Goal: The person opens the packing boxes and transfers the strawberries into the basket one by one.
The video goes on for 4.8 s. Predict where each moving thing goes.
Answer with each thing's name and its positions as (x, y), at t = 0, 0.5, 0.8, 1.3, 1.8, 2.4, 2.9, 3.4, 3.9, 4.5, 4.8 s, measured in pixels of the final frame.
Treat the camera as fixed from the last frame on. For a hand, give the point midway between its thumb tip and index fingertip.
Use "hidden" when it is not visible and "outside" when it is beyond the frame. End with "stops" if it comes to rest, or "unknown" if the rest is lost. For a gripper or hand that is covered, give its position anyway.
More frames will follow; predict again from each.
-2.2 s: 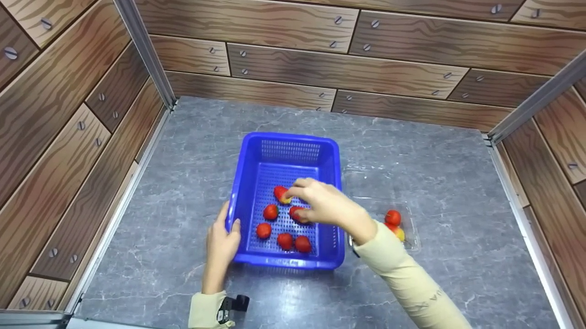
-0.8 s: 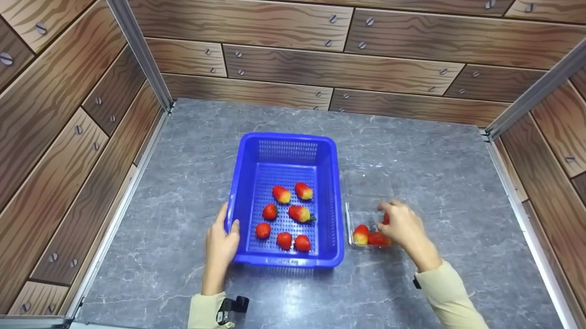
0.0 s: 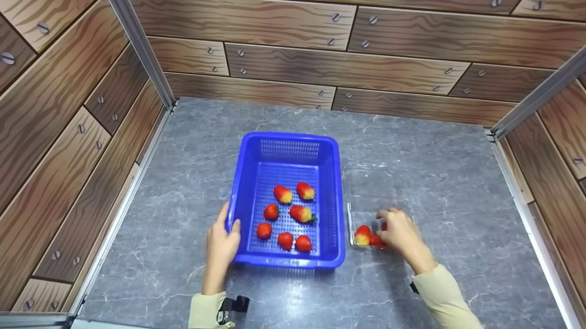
red strawberry with yellow end: (385, 228) hidden hidden hidden hidden hidden (378, 225) (372, 210) (340, 190) (293, 175) (281, 175)
right hand: (384, 228) (381, 232) (381, 235) (381, 236) (382, 240) (385, 242) (384, 231) (376, 216) (343, 196) (302, 182) (287, 181)

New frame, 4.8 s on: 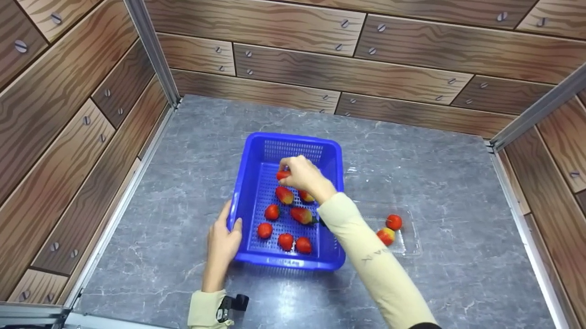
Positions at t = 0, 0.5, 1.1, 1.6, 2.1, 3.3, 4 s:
red strawberry with yellow end: (285, 175) (266, 189) (263, 199) (264, 192) stops
right hand: (290, 182) (274, 194) (272, 200) (277, 193) (290, 184) (368, 215) (364, 237)

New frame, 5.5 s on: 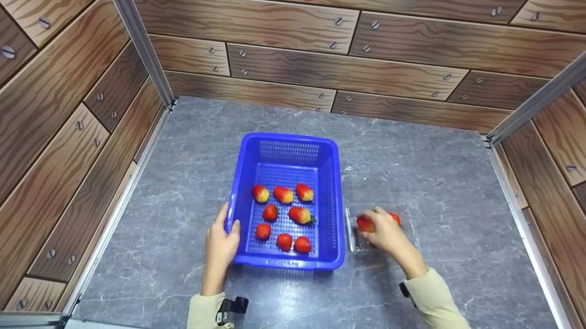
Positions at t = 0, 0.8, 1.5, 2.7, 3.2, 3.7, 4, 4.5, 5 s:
red strawberry with yellow end: (366, 224) (361, 202) (321, 181) (306, 173) (302, 176) stops
right hand: (367, 227) (362, 205) (324, 188) (313, 181) (311, 183) (311, 185) (311, 186) (306, 181) (316, 169)

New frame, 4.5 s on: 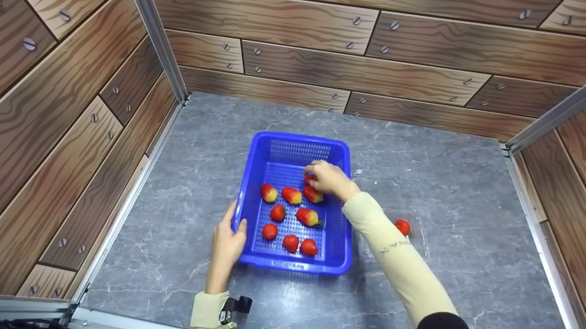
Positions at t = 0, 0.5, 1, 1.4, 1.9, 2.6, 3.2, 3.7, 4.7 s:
red strawberry with yellow end: (390, 245) (390, 245) (390, 245) (390, 245) (390, 245) (389, 243) (387, 242) (385, 240) (377, 234)
right hand: (315, 183) (326, 171) (359, 177) (389, 199) (397, 229) (393, 247) (390, 246) (389, 242) (380, 238)

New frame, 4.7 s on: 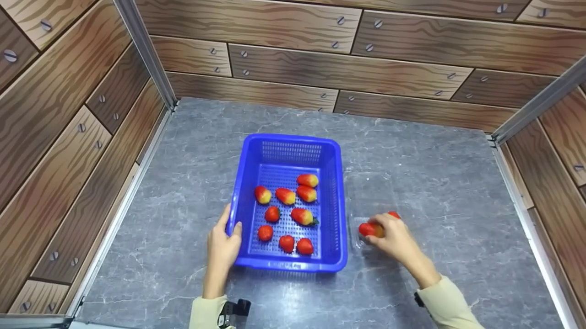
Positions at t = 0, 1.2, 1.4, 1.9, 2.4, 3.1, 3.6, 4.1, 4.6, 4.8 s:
red strawberry with yellow end: (371, 229) (364, 188) (353, 179) (319, 165) (293, 164) (285, 176) (284, 180) stops
right hand: (374, 233) (367, 192) (355, 184) (324, 170) (299, 169) (295, 181) (291, 181) (290, 166) (305, 170) (325, 171)

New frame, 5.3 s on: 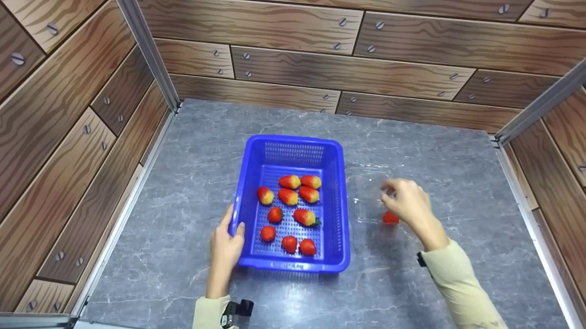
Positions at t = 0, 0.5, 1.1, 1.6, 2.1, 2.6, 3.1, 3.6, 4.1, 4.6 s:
small round red strawberry: (391, 218) (391, 218) (387, 223) (384, 232) (388, 224) (389, 209) (382, 187) (342, 167) (303, 162) (275, 173)
right hand: (387, 196) (390, 219) (388, 228) (388, 235) (390, 226) (391, 212) (382, 191) (344, 172) (307, 168) (283, 180)

